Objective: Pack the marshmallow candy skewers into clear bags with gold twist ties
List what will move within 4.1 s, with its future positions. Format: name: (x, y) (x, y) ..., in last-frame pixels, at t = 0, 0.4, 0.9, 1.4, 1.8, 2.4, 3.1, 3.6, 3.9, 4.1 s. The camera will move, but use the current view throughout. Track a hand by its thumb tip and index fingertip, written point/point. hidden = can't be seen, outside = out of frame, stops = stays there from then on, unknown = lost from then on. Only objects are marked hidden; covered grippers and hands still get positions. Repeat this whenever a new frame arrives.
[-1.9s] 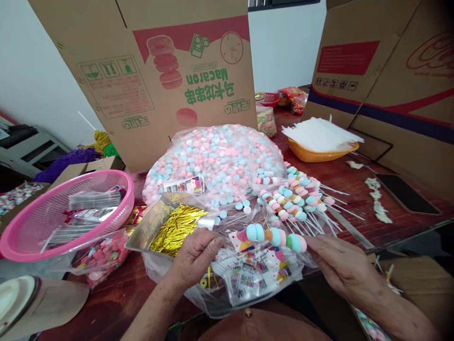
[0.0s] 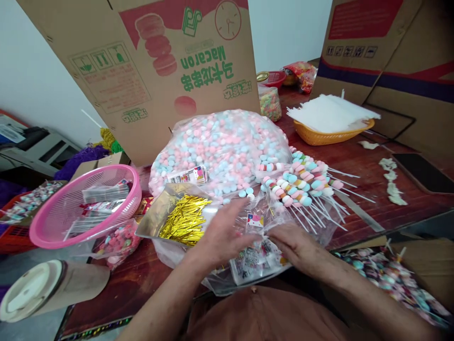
pastel marshmallow skewer with green candy: hidden (227, 233) (233, 234) (231, 237) (233, 229) (231, 233) (240, 233) (236, 224) (234, 222) (240, 220)
clear printed candy bag: hidden (227, 233) (224, 234) (228, 234) (229, 226) (229, 232) (239, 233) (236, 224) (234, 222) (240, 220)
left hand: (247, 240)/(238, 215) (206, 207)/(208, 206) (205, 207)/(215, 213) (210, 204)/(224, 211) (231, 214)/(241, 221) (201, 204)/(215, 212) (213, 203)/(228, 217) (228, 208)/(243, 224) (243, 215)/(257, 226) unknown
right hand: (270, 240)/(270, 249) (260, 245)/(258, 255) (272, 247)/(261, 243) (261, 260)/(255, 265) (265, 251)/(258, 251) (266, 257)/(259, 255) (276, 248)/(269, 246) (255, 245)/(251, 254) (251, 238)/(249, 248) (257, 232)/(255, 242)

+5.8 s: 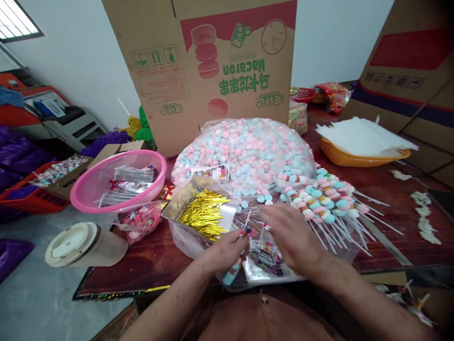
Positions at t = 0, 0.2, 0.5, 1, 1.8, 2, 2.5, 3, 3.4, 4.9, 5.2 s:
pastel marshmallow skewer with green candy: (235, 266) (234, 283) (213, 279) (186, 272) (194, 265) (193, 268) (211, 256) (213, 248) (220, 257) (236, 219) (242, 210)
clear printed candy bag: (235, 266) (234, 283) (213, 279) (186, 272) (194, 265) (193, 268) (211, 256) (213, 248) (220, 257) (236, 219) (242, 210)
gold twist tie: hidden hidden hidden hidden hidden hidden (223, 225) (221, 229) (220, 233) (238, 236) (244, 237)
left hand: (254, 238)/(251, 250) (253, 252)/(246, 257) (241, 274)/(238, 272) (189, 248)/(193, 250) (198, 234)/(199, 237) (195, 239)/(198, 241) (216, 229)/(217, 233) (215, 221)/(214, 223) (228, 235)/(230, 235) (239, 231)/(252, 236) (246, 225)/(249, 227)
right hand: (273, 228)/(260, 221) (258, 255)/(240, 250) (248, 275)/(254, 286) (218, 211)/(219, 214) (228, 209)/(228, 214) (226, 208)/(224, 212) (229, 236)/(233, 243) (226, 229)/(229, 239) (221, 235)/(232, 251) (240, 234)/(244, 246) (241, 236)/(250, 252)

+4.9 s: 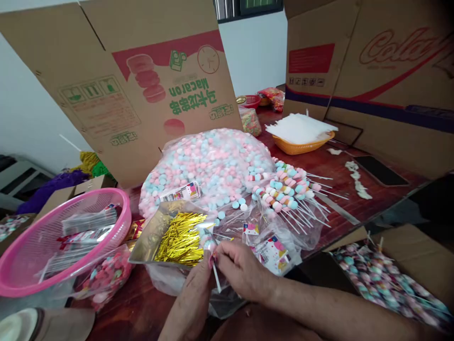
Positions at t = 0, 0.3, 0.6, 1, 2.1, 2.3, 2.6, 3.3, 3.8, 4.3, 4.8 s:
pastel marshmallow skewer with green candy: (208, 242) (213, 229) (306, 218) hidden hidden hidden hidden hidden hidden hidden hidden
clear printed candy bag: (208, 242) (213, 229) (306, 218) hidden hidden hidden hidden hidden hidden hidden hidden
pastel marshmallow skewer with white tip: hidden hidden hidden hidden hidden hidden (285, 226) (274, 243) (267, 253) (235, 250) (229, 247)
clear printed candy bag: hidden hidden hidden (252, 228) (260, 232) (245, 235) (245, 236) (257, 248) (265, 253) (232, 248) (226, 246)
left hand: (213, 253)/(229, 251) (219, 244)/(224, 244) (255, 243)/(250, 250) (255, 233)/(250, 238) (251, 247)/(252, 257) (239, 244)/(244, 244) (235, 244)/(243, 238) (252, 250)/(251, 238) (276, 279)/(268, 245) (213, 215)/(213, 216) (212, 218)/(221, 225)
right hand: (214, 257)/(219, 269) (217, 257)/(228, 272) (303, 234)/(300, 231) (390, 264)/(381, 257) (278, 215)/(284, 232) (304, 210)/(302, 216) (319, 224)/(303, 217) (315, 233)/(297, 233) (287, 251)/(283, 257) (262, 262)/(263, 278) (250, 268)/(259, 289)

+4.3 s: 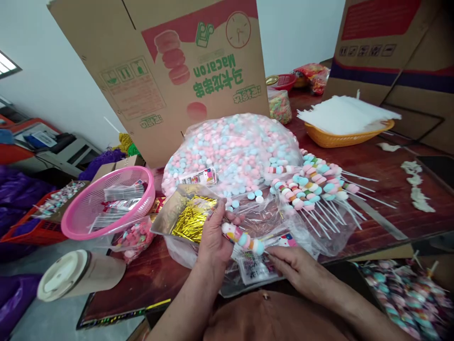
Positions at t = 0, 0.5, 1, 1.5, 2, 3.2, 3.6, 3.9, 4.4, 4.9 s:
pastel marshmallow skewer with white tip: (243, 239) (238, 235) (239, 227) (222, 216) (217, 231) (218, 220) (228, 227) (240, 244) (221, 285) (205, 301)
clear printed candy bag: (240, 237) (235, 233) (238, 225) (222, 216) (217, 231) (218, 220) (228, 227) (240, 244) (221, 285) (205, 301)
left hand: (224, 202)/(225, 203) (223, 205)/(232, 213) (245, 211)/(247, 217) (250, 218)/(266, 235) (188, 193)/(193, 196) (215, 208)/(229, 218) (224, 236)/(219, 215) (244, 250)/(244, 247) (240, 257)/(242, 261) (229, 275)/(220, 294)
right hand: (271, 255)/(270, 270) (257, 258)/(264, 280) (253, 246)/(261, 266) (255, 244)/(253, 254) (256, 261)/(265, 276) (248, 247)/(249, 257) (268, 238)/(273, 251) (260, 235)/(270, 247) (232, 246)/(240, 260) (233, 267)/(229, 271)

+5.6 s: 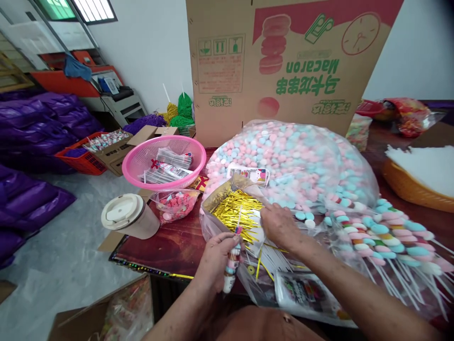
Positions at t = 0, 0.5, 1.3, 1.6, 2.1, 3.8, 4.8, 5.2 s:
pastel marshmallow skewer with white tip: (231, 268) (245, 275) (274, 289) (291, 270) (306, 245) hidden hidden hidden
clear printed candy bag: (231, 268) (245, 275) (274, 289) (291, 270) (306, 245) hidden hidden hidden
gold twist tie: hidden (259, 245) (284, 252) (294, 241) (295, 266) hidden hidden hidden
clear printed candy bag: hidden hidden hidden hidden hidden hidden (337, 256) (327, 243)
right hand: (269, 217)/(264, 220) (266, 247)/(269, 257) (284, 256)/(289, 271) (308, 253)/(302, 263) (308, 248)/(310, 266) unknown

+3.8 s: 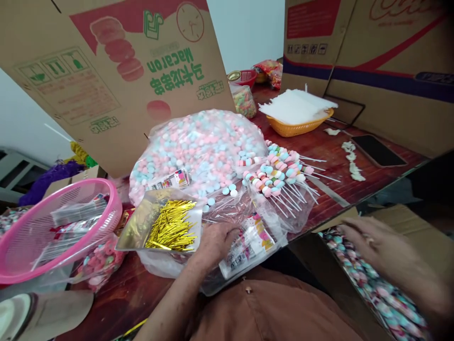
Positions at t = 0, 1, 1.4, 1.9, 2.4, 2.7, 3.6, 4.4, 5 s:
pink and blue marshmallow skewer: hidden hidden hidden (240, 186) (239, 190) (243, 188) (256, 213) (255, 219) (258, 225)
clear printed candy bag: hidden (237, 220) (227, 215) (234, 221) (228, 222) (225, 222) (229, 225) (234, 228) (238, 228)
left hand: (239, 232)/(242, 234) (235, 229)/(233, 232) (222, 220)/(227, 230) (229, 222)/(230, 233) (225, 233)/(227, 242) (213, 234)/(220, 236) (213, 232)/(217, 237) (217, 230)/(215, 239) (219, 232)/(220, 231)

